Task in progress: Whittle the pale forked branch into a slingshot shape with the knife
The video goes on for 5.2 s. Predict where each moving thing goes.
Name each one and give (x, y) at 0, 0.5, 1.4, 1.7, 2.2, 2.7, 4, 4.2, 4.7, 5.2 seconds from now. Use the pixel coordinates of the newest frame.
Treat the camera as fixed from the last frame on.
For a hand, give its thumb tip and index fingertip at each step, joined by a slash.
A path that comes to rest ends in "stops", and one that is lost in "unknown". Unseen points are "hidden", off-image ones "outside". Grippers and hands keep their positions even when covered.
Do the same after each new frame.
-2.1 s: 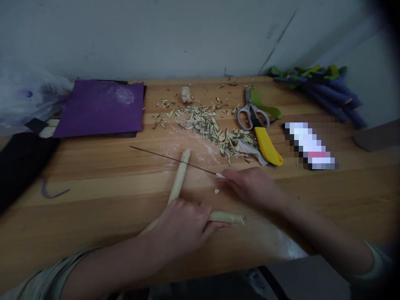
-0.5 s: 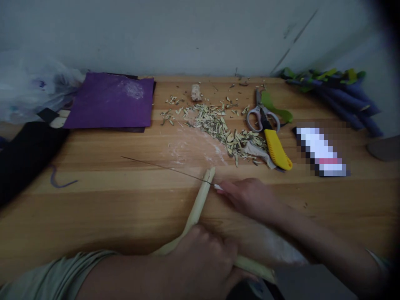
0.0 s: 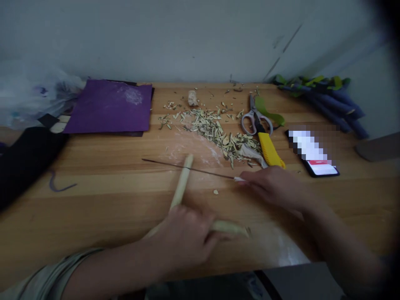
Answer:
pale forked branch: (175, 207) (174, 206) (184, 213) (181, 208) (172, 197) (185, 213) (186, 224) (179, 209) (186, 225) (189, 222)
thin saw blade with white wrapped grip: (197, 170) (193, 170) (185, 169) (196, 171) (198, 164) (182, 169) (180, 175) (183, 170) (179, 174) (184, 173)
left hand: (227, 237)/(208, 232) (224, 224)/(205, 225) (237, 243)/(216, 233) (234, 240)/(216, 230) (226, 213)/(207, 209) (235, 246)/(216, 234) (247, 270)/(223, 256) (230, 237)/(211, 231) (248, 272)/(224, 256) (248, 267)/(223, 247)
right hand: (241, 184)/(246, 191) (242, 184)/(247, 190) (225, 191)/(232, 192) (238, 185)/(241, 191) (244, 177)/(245, 181) (225, 186)/(231, 189) (217, 192)/(223, 193) (231, 185)/(236, 190) (219, 194)/(224, 195) (223, 193)/(229, 195)

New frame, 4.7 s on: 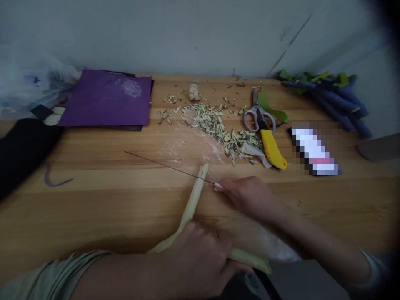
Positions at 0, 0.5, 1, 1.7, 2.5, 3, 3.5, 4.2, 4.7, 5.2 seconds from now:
pale forked branch: (186, 222) (188, 219) (174, 201) (175, 200) (177, 202) (187, 221) (182, 209) (194, 220) (175, 194) (187, 213)
thin saw blade with white wrapped grip: (179, 170) (184, 169) (196, 165) (196, 165) (190, 166) (179, 171) (181, 170) (184, 168) (206, 164) (182, 168)
left hand: (247, 269)/(223, 253) (247, 264)/(223, 244) (224, 221)/(207, 217) (227, 219)/(208, 218) (228, 225)/(210, 222) (242, 262)/(224, 252) (234, 240)/(216, 233) (247, 266)/(225, 250) (222, 215)/(208, 211) (237, 252)/(222, 243)
right hand: (219, 191)/(225, 193) (224, 190)/(229, 192) (244, 180)/(245, 186) (245, 179)/(247, 185) (236, 182)/(239, 187) (221, 191)/(225, 193) unknown

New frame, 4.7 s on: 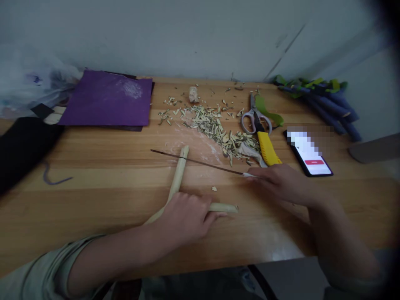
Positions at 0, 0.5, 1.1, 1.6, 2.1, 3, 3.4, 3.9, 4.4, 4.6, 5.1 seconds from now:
pale forked branch: (174, 193) (186, 212) (173, 194) (182, 203) (177, 199) (186, 208) (188, 207) (170, 190) (174, 199) (174, 198) (180, 193)
thin saw blade with white wrapped grip: (205, 164) (181, 168) (204, 163) (187, 164) (187, 163) (183, 164) (184, 162) (193, 160) (186, 166) (185, 165) (189, 163)
left hand: (220, 213)/(206, 210) (234, 250)/(220, 241) (220, 220)/(205, 216) (225, 233)/(212, 228) (222, 226)/(209, 223) (228, 236)/(213, 230) (230, 243)/(216, 233) (214, 210)/(203, 211) (214, 221)/(208, 219) (213, 220)/(207, 218) (218, 216)/(212, 209)
right hand: (249, 178)/(248, 183) (224, 185)/(228, 189) (243, 180)/(247, 187) (232, 182)/(235, 187) (231, 182)/(234, 186) (228, 181)/(231, 186) (226, 184)/(230, 188) (236, 177)/(240, 182) (228, 181)/(229, 180) (228, 181)/(226, 182) (244, 177)/(238, 165)

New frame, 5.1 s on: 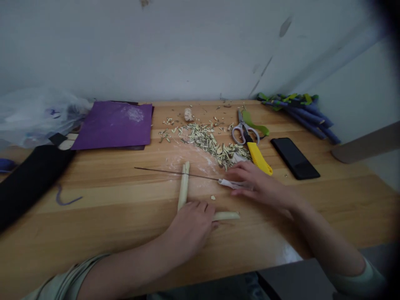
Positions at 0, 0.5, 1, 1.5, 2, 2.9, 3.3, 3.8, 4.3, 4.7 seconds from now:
pale forked branch: (182, 204) (182, 205) (182, 209) (183, 211) (184, 212) (186, 218) (186, 218) (180, 215) (183, 216) (184, 216)
left hand: (219, 224)/(213, 218) (216, 224)/(212, 220) (212, 221)/(210, 222) (213, 225)/(211, 224) (222, 230)/(215, 225) (216, 234)/(216, 235) (215, 235)/(217, 235) (208, 226)/(212, 227) (210, 226)/(213, 227) (213, 228)/(214, 229)
right hand: (238, 184)/(232, 174) (290, 143)/(294, 143) (230, 183)/(227, 182) (233, 187)/(221, 183) (236, 186)/(223, 183) (238, 183)/(220, 181) (237, 191)/(221, 190) (243, 186)/(229, 188) (243, 184)/(229, 185) (240, 186)/(226, 187)

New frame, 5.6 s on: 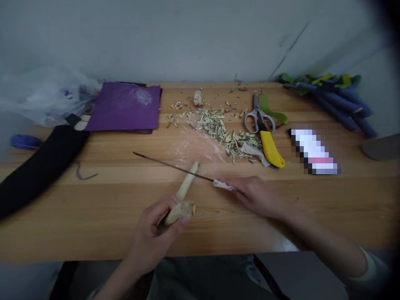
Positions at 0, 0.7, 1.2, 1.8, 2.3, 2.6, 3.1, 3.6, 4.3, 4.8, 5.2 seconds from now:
pale forked branch: (177, 203) (162, 213) (167, 207) (151, 208) (162, 205) (167, 206) (175, 202) (182, 210) (187, 210) (190, 209) (181, 205)
thin saw blade with white wrapped grip: (186, 171) (185, 170) (188, 163) (199, 141) (181, 159) (186, 162) (192, 166) (190, 165) (195, 168) (190, 162) (198, 165)
left hand: (182, 213)/(178, 223) (181, 204)/(181, 204) (177, 207)/(172, 188) (155, 214)/(160, 211) (161, 208)/(172, 196) (175, 204)/(178, 195) (181, 199)/(178, 199) (181, 208)/(186, 208) (183, 207)/(187, 204) (185, 208)/(189, 203) (183, 198)/(181, 190)
right hand: (232, 190)/(215, 183) (229, 190)/(215, 182) (231, 188)/(220, 182) (236, 172)/(237, 176) (237, 183)/(234, 183) (234, 183)/(226, 178) (233, 187)/(218, 179) (228, 186)/(214, 180) (236, 186)/(220, 179) (233, 185)/(219, 179) (241, 182)/(226, 178)

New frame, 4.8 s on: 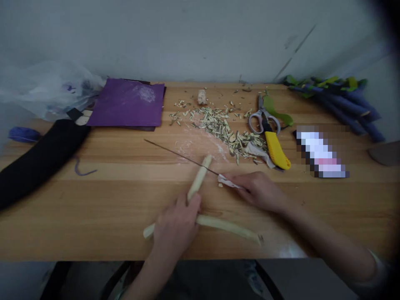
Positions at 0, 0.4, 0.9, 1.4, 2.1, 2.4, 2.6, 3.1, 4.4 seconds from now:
pale forked branch: (191, 211) (182, 206) (192, 212) (193, 208) (184, 203) (184, 201) (193, 211) (194, 214) (194, 215)
thin saw blade with white wrapped grip: (193, 162) (201, 165) (195, 163) (198, 161) (200, 162) (207, 162) (195, 161) (193, 161) (197, 164)
left hand: (186, 209)/(190, 204) (184, 199)/(183, 190) (190, 198)/(186, 181) (192, 196)/(187, 182) (187, 194)/(182, 178) (186, 193)/(182, 177) (189, 197)/(185, 180) stops
right hand: (237, 186)/(222, 180) (245, 183)/(230, 179) (245, 181)/(228, 177) (247, 183)/(230, 177) (246, 180)/(229, 175) (253, 180)/(234, 175) (244, 181)/(227, 176) (241, 183)/(225, 177) (241, 186)/(225, 180)

